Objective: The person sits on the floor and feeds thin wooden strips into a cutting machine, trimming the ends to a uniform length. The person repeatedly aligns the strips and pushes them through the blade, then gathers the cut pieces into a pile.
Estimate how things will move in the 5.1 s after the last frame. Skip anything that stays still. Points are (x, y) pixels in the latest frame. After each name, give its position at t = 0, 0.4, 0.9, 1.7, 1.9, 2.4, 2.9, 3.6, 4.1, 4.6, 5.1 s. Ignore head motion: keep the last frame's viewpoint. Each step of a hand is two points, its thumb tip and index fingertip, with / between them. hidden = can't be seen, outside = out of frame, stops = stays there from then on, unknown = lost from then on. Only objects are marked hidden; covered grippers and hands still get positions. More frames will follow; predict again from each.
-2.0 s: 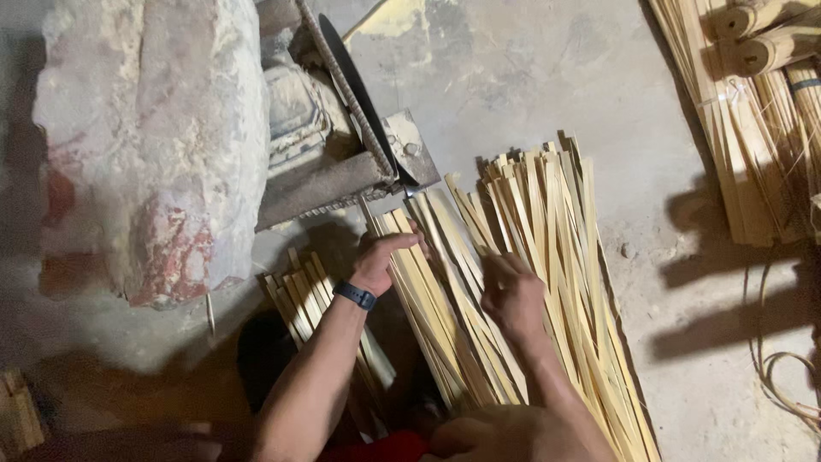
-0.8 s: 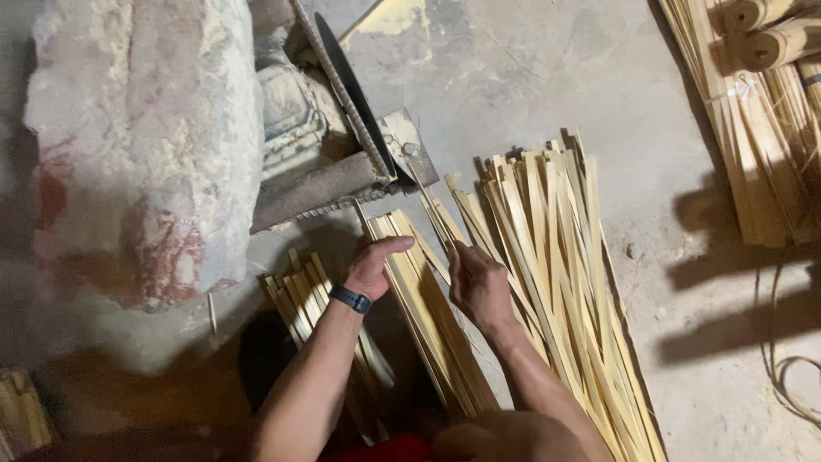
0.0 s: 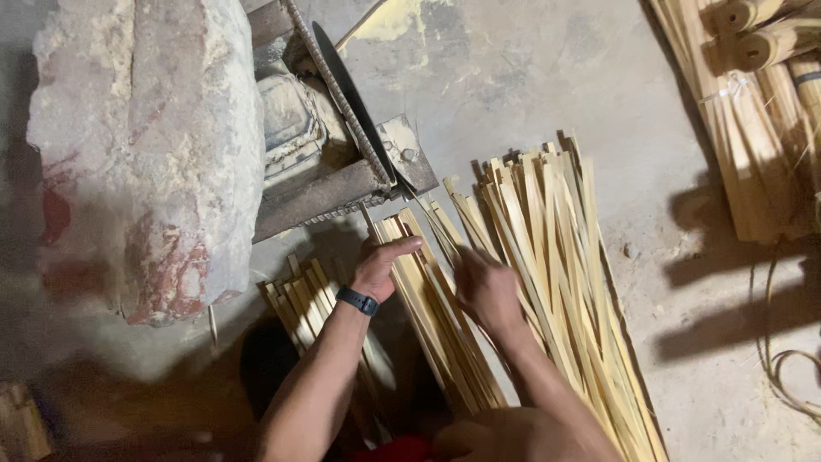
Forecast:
bundle of thin wooden strips: (440, 312) (435, 312) (435, 312) (438, 313) (434, 315) (434, 312) (434, 314) (427, 312) (427, 316) (430, 314) (421, 319)
single thin wooden strip: (470, 282) (465, 281) (481, 282) (461, 281) (474, 301) (458, 278) (471, 297) (463, 308) (470, 283) (463, 286) (472, 289)
left hand: (415, 244)/(420, 238) (411, 249)/(414, 232) (414, 248)/(414, 243) (406, 242)/(409, 239) (422, 242)/(422, 233) (406, 242)/(411, 239) (417, 242)/(419, 227) (415, 241)/(414, 236) (409, 248)/(408, 230) (404, 238)/(403, 234) (406, 246)/(410, 226)
right hand: (456, 257)/(455, 240) (440, 245)/(439, 230) (467, 264)/(464, 240) (416, 237)/(421, 212) (457, 278)/(459, 258) (411, 228)/(419, 203) (446, 280)/(447, 262) (452, 285)/(460, 258) (449, 251)/(442, 246) (411, 236)/(419, 227) (457, 269)/(451, 254)

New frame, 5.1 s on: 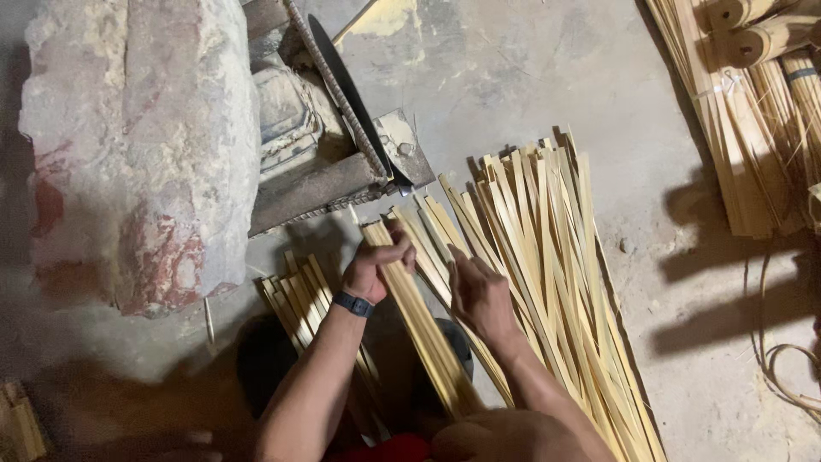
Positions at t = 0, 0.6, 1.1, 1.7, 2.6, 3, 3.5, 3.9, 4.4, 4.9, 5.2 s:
single thin wooden strip: (470, 285) (459, 282) (463, 298) (453, 299) (465, 280) (458, 279) (468, 294) (463, 279) (463, 284) (470, 289) (462, 282)
left hand: (403, 242)/(407, 223) (406, 243)/(411, 238) (415, 245)/(419, 234) (415, 245)/(418, 236) (413, 230)/(420, 237) (411, 247)/(414, 245) (412, 245)/(411, 241) (411, 242)/(415, 237) (406, 242)/(410, 236) (417, 231)/(425, 228) (409, 236)/(416, 234)
right hand: (455, 266)/(448, 251) (419, 236)/(421, 219) (452, 285)/(447, 270) (444, 283)/(439, 271) (449, 254)/(448, 239) (433, 237)/(428, 225) (458, 276)/(466, 247) (429, 247)/(433, 226) (447, 263)/(440, 236) (455, 262)/(451, 245) (436, 243)/(430, 221)

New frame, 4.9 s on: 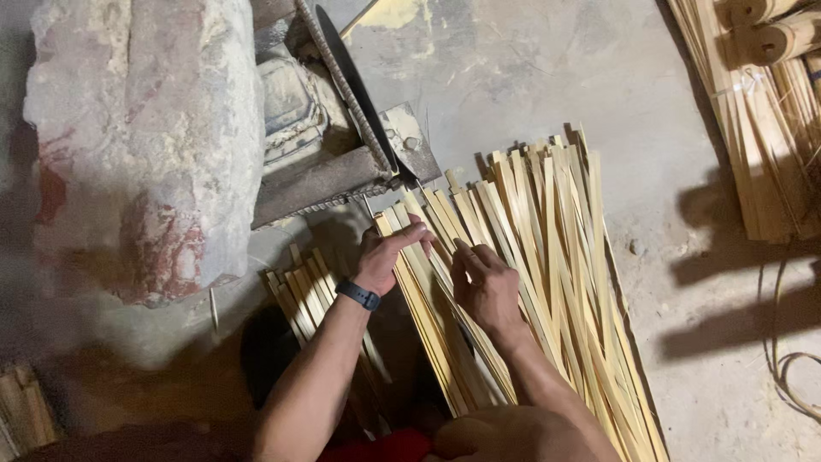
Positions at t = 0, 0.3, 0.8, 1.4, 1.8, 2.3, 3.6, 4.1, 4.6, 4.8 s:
single thin wooden strip: (475, 287) (467, 280) (478, 284) (461, 276) (475, 289) (463, 275) (491, 279) (460, 273) (464, 305) (462, 302)
left hand: (422, 227)/(430, 225) (414, 232)/(422, 230) (420, 243)/(421, 237) (407, 249)/(386, 239) (422, 241)/(423, 236) (408, 248)/(389, 236) (409, 229)/(421, 213) (405, 254)/(391, 237) (422, 248)/(424, 245) (416, 245)/(426, 240)
right hand: (460, 259)/(456, 242) (441, 240)/(436, 217) (463, 251)/(463, 228) (423, 234)/(418, 219) (466, 264)/(475, 237) (422, 233)/(428, 220) (471, 258)/(461, 247) (420, 234)/(425, 209) (450, 285)/(443, 275) (477, 281)/(470, 268)

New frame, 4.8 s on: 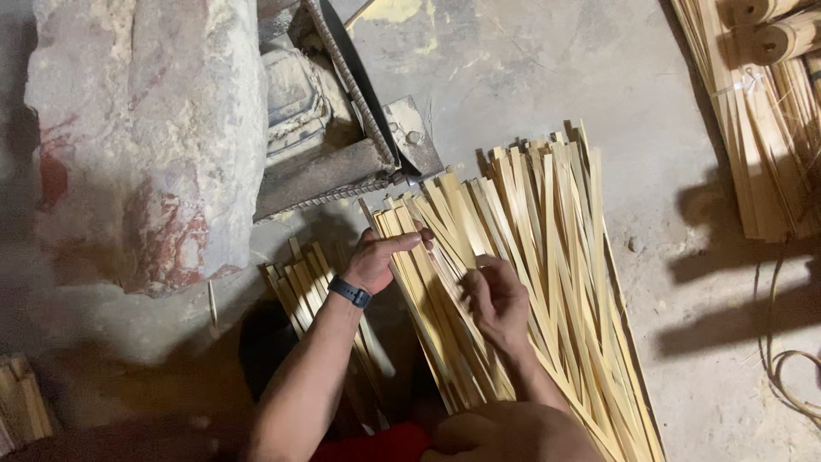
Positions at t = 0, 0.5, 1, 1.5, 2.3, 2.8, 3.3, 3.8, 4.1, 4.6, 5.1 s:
single thin wooden strip: (462, 298) (469, 273) (482, 285) (463, 272) (471, 271) (463, 274) (470, 274) (469, 273) (467, 289) (469, 277) (464, 274)
left hand: (416, 241)/(426, 235) (414, 235)/(415, 236) (416, 225)/(421, 227) (405, 239)/(394, 230) (415, 235)/(420, 235) (415, 233)/(420, 228) (420, 230)/(426, 228) (416, 234)/(417, 234) (431, 234)/(416, 239) (418, 236)/(418, 231) (406, 235)/(409, 236)
right hand: (476, 276)/(470, 263) (442, 232)/(438, 211) (470, 266)/(473, 239) (427, 229)/(432, 204) (449, 233)/(438, 211) (433, 232)/(432, 203) (444, 250)/(445, 228) (432, 242)/(438, 207) (446, 275)/(447, 252) (453, 257)/(448, 232) (437, 241)/(431, 202)

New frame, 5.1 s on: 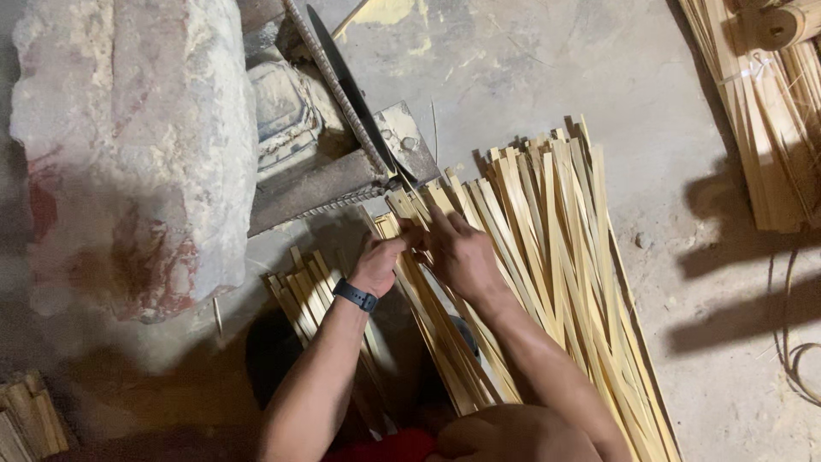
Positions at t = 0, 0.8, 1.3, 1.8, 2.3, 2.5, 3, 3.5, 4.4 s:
single thin wooden strip: (467, 277) (466, 274) (469, 297) (465, 274) (463, 299) (461, 299) (470, 298) (476, 267) (474, 293)
left hand: (408, 238)/(411, 239) (412, 241)/(396, 242) (419, 244)/(396, 234) (409, 243)/(393, 234) (422, 243)/(411, 234) (429, 246)/(429, 240) (424, 250)/(426, 233) (421, 242)/(425, 237) (424, 242)/(417, 249)
right hand: (438, 244)/(431, 206) (421, 234)/(425, 202) (458, 278)/(447, 270) (416, 235)/(423, 196) (456, 285)/(455, 269) (451, 290)/(447, 290) (454, 289)/(462, 282) (449, 236)/(446, 219) (459, 274)/(463, 252)

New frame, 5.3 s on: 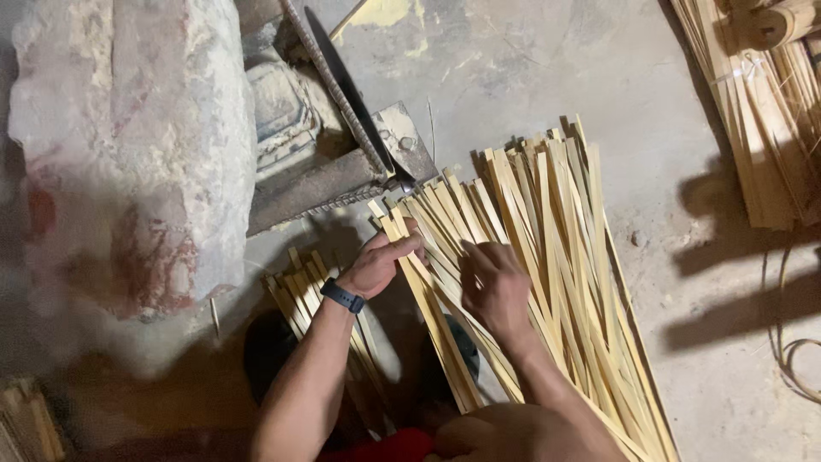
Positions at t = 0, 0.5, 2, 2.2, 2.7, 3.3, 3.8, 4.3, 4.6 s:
single thin wooden strip: (485, 282) (484, 289) (480, 278) (465, 295) (461, 276) (480, 282) (467, 278) (470, 292) (473, 273)
left hand: (412, 240)/(421, 228) (416, 248)/(423, 232) (420, 236)/(408, 242) (418, 239)/(414, 240) (402, 235)/(410, 229) (415, 221)/(423, 224) (407, 249)/(407, 229) (412, 227)/(416, 223) (415, 238)/(418, 220)
right hand: (465, 253)/(459, 238) (465, 275)/(463, 259) (459, 260)/(448, 230) (455, 273)/(449, 264) (421, 223)/(421, 203) (458, 256)/(450, 242) (435, 234)/(428, 228) (462, 275)/(477, 250) (449, 238)/(438, 225)

